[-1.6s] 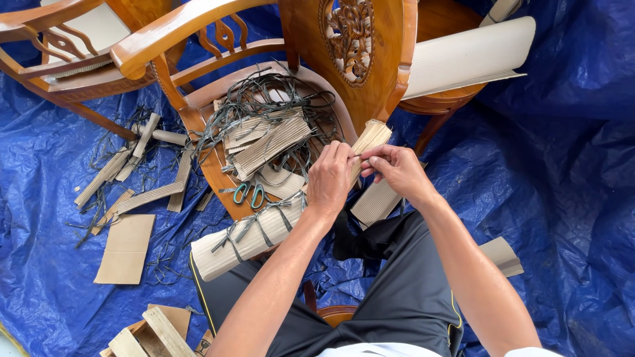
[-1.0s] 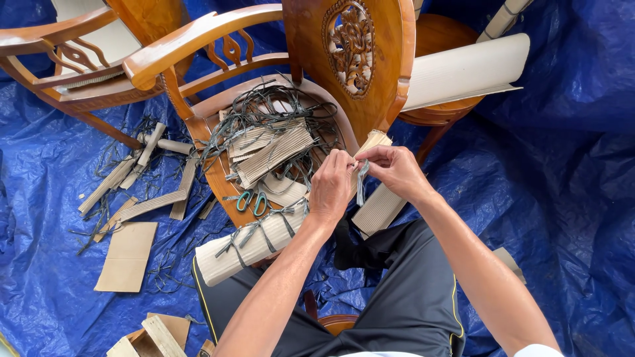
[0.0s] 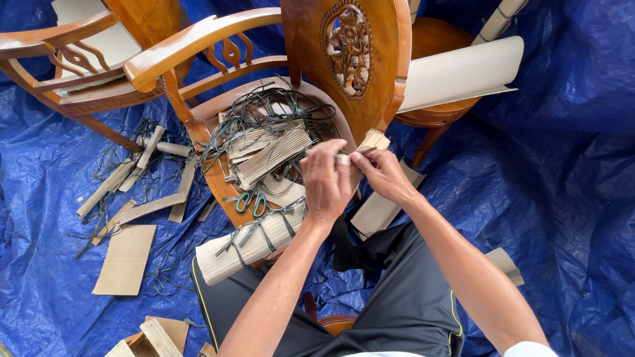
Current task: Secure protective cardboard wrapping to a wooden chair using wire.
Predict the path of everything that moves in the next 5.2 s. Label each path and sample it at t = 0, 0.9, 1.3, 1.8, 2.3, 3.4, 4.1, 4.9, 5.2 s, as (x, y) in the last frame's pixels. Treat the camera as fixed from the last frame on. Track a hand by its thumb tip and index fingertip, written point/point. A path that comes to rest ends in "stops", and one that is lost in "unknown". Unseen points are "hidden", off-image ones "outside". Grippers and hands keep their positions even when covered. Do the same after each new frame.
gray plastic tie string: (350, 157) (354, 162) (354, 159) (349, 160) (353, 169) (348, 152) (351, 157) (360, 152) (361, 148)
left hand: (343, 155)/(340, 142) (348, 156)/(345, 165) (355, 149)/(355, 168) (341, 149)/(340, 154) (336, 147)/(337, 153) (348, 152)/(347, 152) (337, 141)/(335, 149) (361, 155)/(359, 150) (349, 157)/(352, 149)
right hand: (354, 157)/(348, 159) (355, 167)/(359, 160) (354, 166)/(361, 161) (357, 167)/(366, 166) (367, 186)/(377, 191) (353, 161)/(351, 157) (359, 161)/(360, 164) (356, 159)/(356, 159) (360, 148)/(359, 156)

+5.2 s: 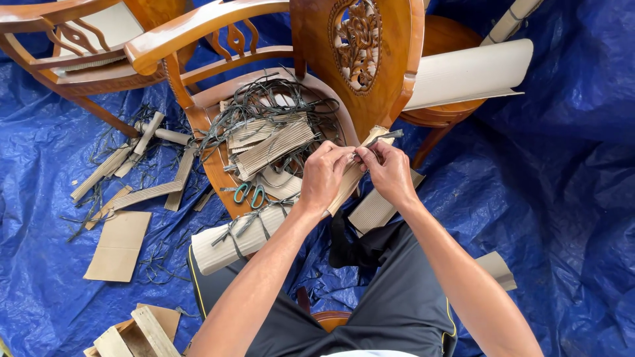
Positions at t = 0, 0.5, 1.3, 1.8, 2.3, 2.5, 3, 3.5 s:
gray plastic tie string: (363, 150) (359, 158) (353, 158) (355, 160) (355, 162) stops
left hand: (351, 158)/(354, 150) (355, 163)/(350, 159) (347, 160)/(338, 159) (357, 169)/(351, 167) (357, 170)/(351, 168) (356, 169)/(349, 170) (357, 173)/(349, 172) (353, 177)/(345, 173)
right hand: (362, 150)/(361, 157) (360, 152)/(364, 151) (359, 161)/(361, 162) (362, 163)/(367, 158) (359, 162)/(363, 160) (355, 161)/(362, 161) (356, 148)/(363, 148) (356, 140)/(363, 141)

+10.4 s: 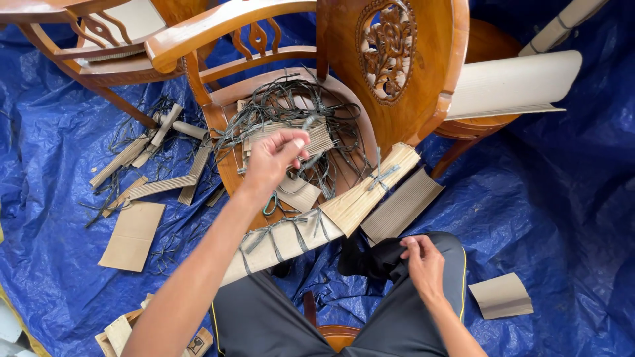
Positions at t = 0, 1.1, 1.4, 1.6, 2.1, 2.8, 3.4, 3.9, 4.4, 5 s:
gray plastic tie string: (306, 129) (378, 241) (378, 220) (370, 215) (363, 207) (360, 234) (363, 220) (369, 194) (356, 169) (359, 170)
left hand: (302, 144)/(308, 140) (364, 205)/(347, 184) (362, 203)/(350, 187) (361, 203)/(349, 183) (362, 202)/(350, 182) (361, 167)/(348, 183) (349, 171)/(345, 163) (353, 172)/(355, 165) (360, 177)/(357, 172) (351, 171)/(347, 172)
right hand: (410, 238)/(404, 242) (390, 237)/(379, 237) (378, 223)/(372, 226) (373, 212)/(366, 212) (361, 199)/(356, 196) (354, 203)/(350, 206) (359, 201)/(355, 212) (382, 201)/(376, 209) (360, 159)/(358, 165) (364, 178)/(367, 177)

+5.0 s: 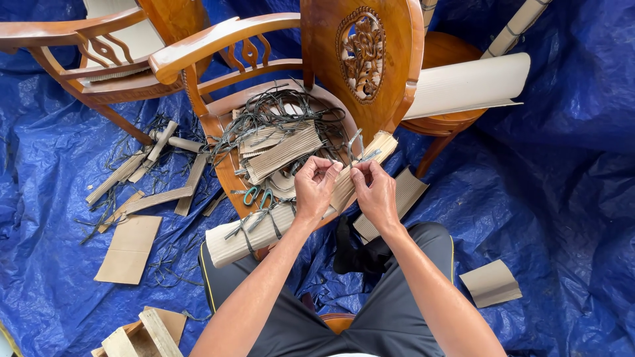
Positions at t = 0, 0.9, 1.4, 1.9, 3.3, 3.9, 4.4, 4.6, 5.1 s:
gray plastic tie string: (346, 165) (351, 176) (349, 179) (351, 173) (347, 171) (343, 173) (348, 170) (347, 169) (345, 174)
left hand: (340, 165)/(336, 168) (346, 167)/(353, 166) (345, 180)/(341, 182) (348, 169)/(348, 175) (347, 173)/(338, 174) (338, 167)/(332, 170) (348, 164)/(345, 165) (341, 169)/(345, 158) (346, 177)/(343, 162)
right hand: (351, 171)/(354, 171) (350, 180)/(347, 178) (352, 185)/(355, 179) (352, 180)/(355, 175) (350, 164)/(353, 161) (348, 171)/(348, 172) (346, 175)/(345, 174) (348, 173)/(349, 176) (350, 178)/(349, 170)

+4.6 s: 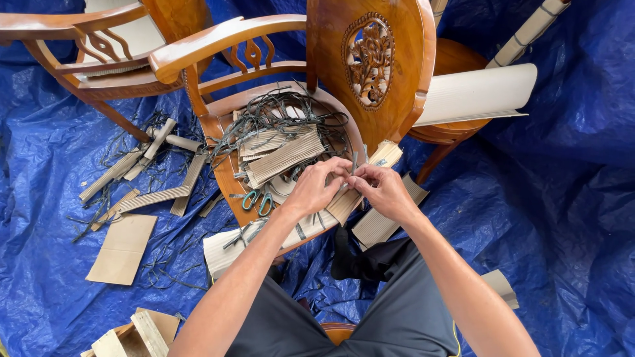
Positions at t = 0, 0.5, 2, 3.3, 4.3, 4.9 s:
gray plastic tie string: hidden hidden hidden (317, 173) (299, 178) (420, 218)
left hand: (343, 175)/(347, 164) (348, 183)/(345, 168) (311, 167)/(316, 161) (314, 173)/(312, 167) (304, 163)/(309, 159) (347, 212)/(340, 187)
right hand: (350, 179)/(351, 182) (353, 185)/(352, 176) (370, 180)/(374, 173) (337, 149)/(345, 160) (337, 148)/(336, 150) (412, 226)/(399, 222)

